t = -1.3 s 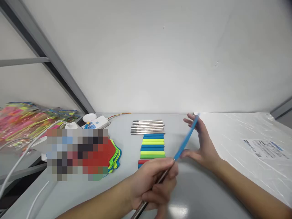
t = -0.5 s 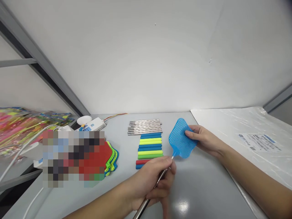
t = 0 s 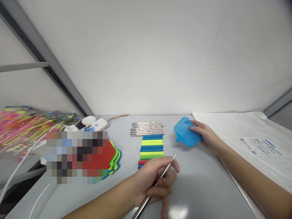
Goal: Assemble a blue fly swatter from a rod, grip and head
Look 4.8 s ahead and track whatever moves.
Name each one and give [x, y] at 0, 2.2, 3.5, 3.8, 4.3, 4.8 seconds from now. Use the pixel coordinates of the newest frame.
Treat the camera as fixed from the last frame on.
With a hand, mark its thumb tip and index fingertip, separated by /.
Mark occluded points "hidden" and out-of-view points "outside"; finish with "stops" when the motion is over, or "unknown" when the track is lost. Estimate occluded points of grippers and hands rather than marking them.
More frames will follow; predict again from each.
blue mesh swatter head: [188, 131] [98, 159] stops
telescopic metal rod: [154, 189] [158, 188] [165, 150] [166, 149] [153, 123] [148, 105]
left hand: [172, 157]/[179, 169] [160, 146]/[162, 154] [164, 149]/[171, 153] [165, 150]/[172, 153] [151, 138]/[179, 159] [164, 151]/[177, 167]
right hand: [189, 126]/[184, 122] [118, 160]/[109, 162] [177, 130]/[182, 136] [175, 143]/[171, 138] [163, 123]/[161, 124] [145, 111]/[147, 110]

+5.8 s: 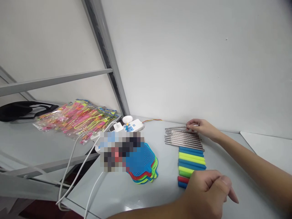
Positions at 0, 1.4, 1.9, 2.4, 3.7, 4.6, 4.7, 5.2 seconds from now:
left hand: [222, 177]/[237, 201] [228, 202]/[209, 164] [246, 212]/[221, 165] outside/[188, 189] [201, 209]/[187, 173] unknown
right hand: [187, 126]/[187, 127] [182, 134]/[179, 131] [227, 171]/[221, 152] outside/[239, 198] [210, 203]/[212, 172] [222, 213]/[219, 178] [221, 212]/[218, 178] outside/[218, 183]

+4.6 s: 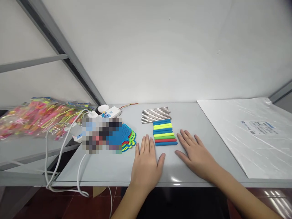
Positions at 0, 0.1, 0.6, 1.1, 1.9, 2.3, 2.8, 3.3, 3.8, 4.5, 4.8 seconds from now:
telescopic metal rod: [156, 109] [156, 109] [156, 109] [156, 109] [156, 109] [156, 109] [154, 112] [155, 111] [160, 97] [178, 132] [165, 145]
blue handle grip: [166, 144] [166, 144] [166, 144] [166, 144] [167, 149] [167, 156] [166, 156] [153, 149] [159, 155] [162, 162] [161, 167]
right hand: [177, 152]/[177, 134] [176, 152]/[177, 134] [178, 155]/[177, 138] [178, 156]/[177, 138] [178, 156]/[177, 138] [173, 129]/[171, 125] [147, 112]/[148, 113] [147, 111]/[148, 112] [146, 92]/[148, 95] [174, 110]/[181, 137] [156, 134]/[162, 156]

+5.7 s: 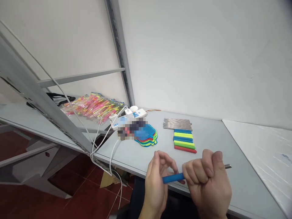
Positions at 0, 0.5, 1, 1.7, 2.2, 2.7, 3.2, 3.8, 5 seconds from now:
blue mesh swatter head: [145, 132] [145, 132] [145, 132] [143, 135] [145, 136] [217, 131] [226, 141] [241, 151] [239, 152]
telescopic metal rod: [203, 172] [191, 172] [155, 147] [136, 139] [135, 141] [162, 147] [196, 158] [203, 159] [204, 162]
blue handle grip: [173, 178] [168, 178] [149, 164] [133, 155] [133, 153] [152, 163] [180, 166] [186, 166] [187, 168]
left hand: [158, 152]/[170, 162] [154, 152]/[166, 164] [153, 159]/[157, 160] [137, 150]/[142, 149] [136, 147]/[141, 147] [158, 156]/[164, 155] [192, 163]/[196, 164] [196, 166]/[199, 161] [196, 168]/[200, 163]
right hand: [218, 151]/[209, 174] [203, 152]/[195, 177] [156, 134]/[146, 139] [148, 142]/[147, 139] [152, 139]/[149, 141] [224, 142]/[224, 140] [226, 155]/[229, 161] [228, 158]/[233, 175] [230, 162]/[235, 178]

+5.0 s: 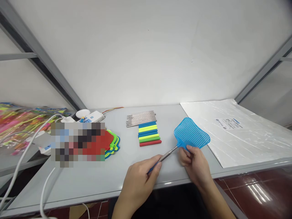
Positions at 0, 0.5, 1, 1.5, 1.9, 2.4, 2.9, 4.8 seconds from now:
blue mesh swatter head: [191, 134] [203, 133] [220, 135] [203, 137] [192, 138] [192, 143] [188, 134] outside
telescopic metal rod: [166, 155] [172, 154] [177, 154] [171, 159] [170, 179] [172, 185] [165, 172] [211, 164]
blue handle grip: [151, 169] [155, 166] [157, 164] [156, 191] [154, 216] outside outside hidden
left hand: [160, 165]/[164, 157] [168, 161]/[174, 158] [175, 157]/[176, 169] [169, 166]/[170, 172] [180, 161]/[184, 173] [180, 165]/[185, 180] [169, 167]/[173, 185] outside
right hand: [186, 146]/[192, 158] [194, 140]/[198, 154] [196, 142]/[203, 159] [186, 147]/[194, 164] [178, 153]/[183, 166] [177, 154]/[182, 165] [173, 143]/[180, 155] [229, 130]/[226, 145]

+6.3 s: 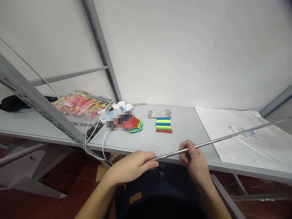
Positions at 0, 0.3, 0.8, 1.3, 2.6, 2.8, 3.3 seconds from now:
blue mesh swatter head: hidden hidden hidden [271, 133] [230, 139] [226, 139] [212, 135]
telescopic metal rod: [214, 141] [211, 138] [204, 143] [206, 145] [177, 151] [172, 152] [173, 150]
blue handle grip: hidden hidden [132, 164] [139, 160] [141, 159] [140, 159] [146, 159]
left hand: [157, 162]/[149, 171] [159, 165]/[151, 174] [138, 164]/[137, 170] [143, 160]/[146, 158] [147, 159]/[150, 157] [145, 159]/[148, 159] [147, 157]/[151, 162]
right hand: [192, 140]/[184, 147] [200, 136]/[191, 144] [214, 132]/[205, 140] [170, 147]/[157, 145] [174, 140]/[157, 137] [194, 138]/[174, 131] [208, 135]/[195, 130]

